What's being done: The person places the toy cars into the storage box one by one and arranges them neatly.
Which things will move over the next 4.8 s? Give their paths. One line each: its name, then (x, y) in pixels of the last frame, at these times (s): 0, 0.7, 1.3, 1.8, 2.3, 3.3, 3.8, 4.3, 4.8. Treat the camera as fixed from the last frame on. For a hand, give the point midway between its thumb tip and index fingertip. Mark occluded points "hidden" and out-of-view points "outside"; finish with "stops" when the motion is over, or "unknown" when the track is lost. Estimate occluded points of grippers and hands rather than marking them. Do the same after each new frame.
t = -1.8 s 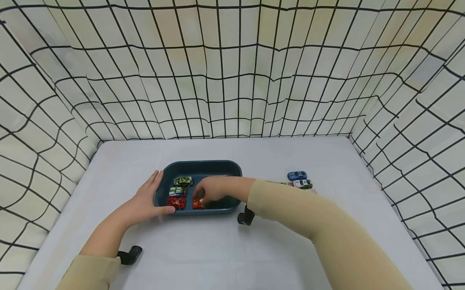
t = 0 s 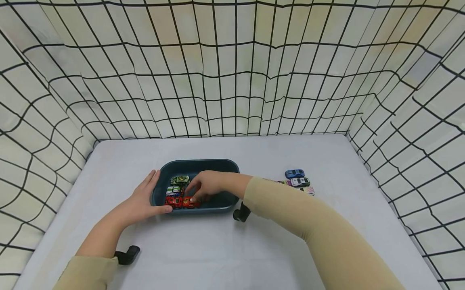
purple and yellow toy car: (283, 183) (283, 183) (283, 183) (283, 183) (280, 184) (275, 182) (272, 178) (264, 169) (238, 171)
right hand: (181, 197) (203, 175) (258, 170) (270, 180) (270, 184) (264, 183) (260, 178) (253, 169) (225, 171)

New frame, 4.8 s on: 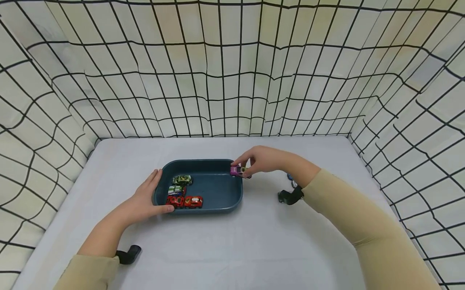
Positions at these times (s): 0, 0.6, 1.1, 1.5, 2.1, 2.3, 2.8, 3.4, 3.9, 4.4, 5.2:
purple and yellow toy car: (240, 172) (208, 179) (197, 186) (197, 189) stops
right hand: (228, 171) (195, 178) (185, 185) (186, 188) (186, 189) (186, 189) (189, 182) (211, 170) (247, 174) (270, 185) (274, 196)

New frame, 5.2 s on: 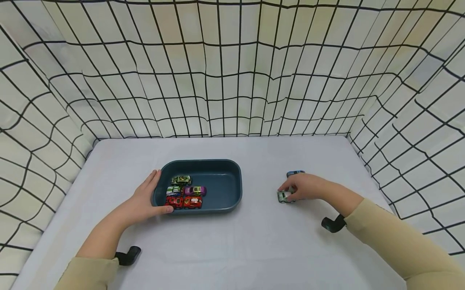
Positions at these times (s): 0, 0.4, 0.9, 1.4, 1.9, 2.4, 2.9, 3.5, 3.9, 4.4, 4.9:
pale mint green toy car: (286, 197) (287, 196) (285, 198) (278, 191) (261, 179) (230, 172) (205, 173) (199, 178) stops
right hand: (274, 196) (273, 197) (271, 198) (264, 191) (248, 180) (216, 173) (190, 173) (185, 178) (188, 179) stops

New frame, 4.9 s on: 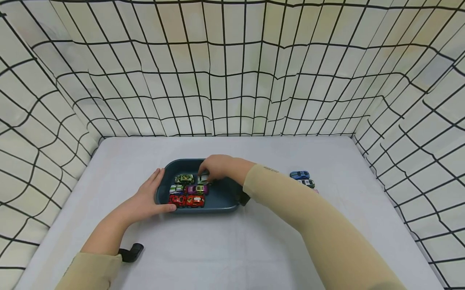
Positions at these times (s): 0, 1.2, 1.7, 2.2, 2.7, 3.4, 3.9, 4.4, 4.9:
right hand: (194, 178) (192, 178) (192, 174) (203, 166) (239, 163) (288, 169) (289, 171) stops

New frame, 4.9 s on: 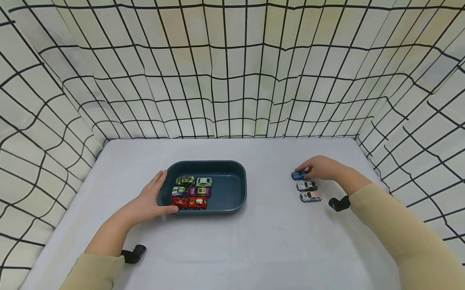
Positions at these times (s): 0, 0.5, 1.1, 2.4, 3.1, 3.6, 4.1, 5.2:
blue toy car: (301, 174) (298, 169) (291, 164) (224, 190) (218, 202) (215, 203) (216, 203) (220, 202)
right hand: (291, 174) (287, 169) (281, 165) (212, 189) (207, 202) (206, 202) (206, 201) (211, 188)

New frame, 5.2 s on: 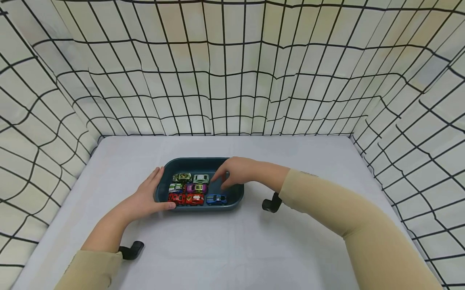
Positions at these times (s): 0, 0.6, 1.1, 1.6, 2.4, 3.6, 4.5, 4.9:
white and black toy car: hidden (302, 184) (302, 184) (302, 182) (301, 181) (286, 170) (237, 170) (220, 179)
right hand: (208, 185) (243, 171) (286, 176) (292, 181) (291, 181) (273, 173) (223, 174) (208, 181)

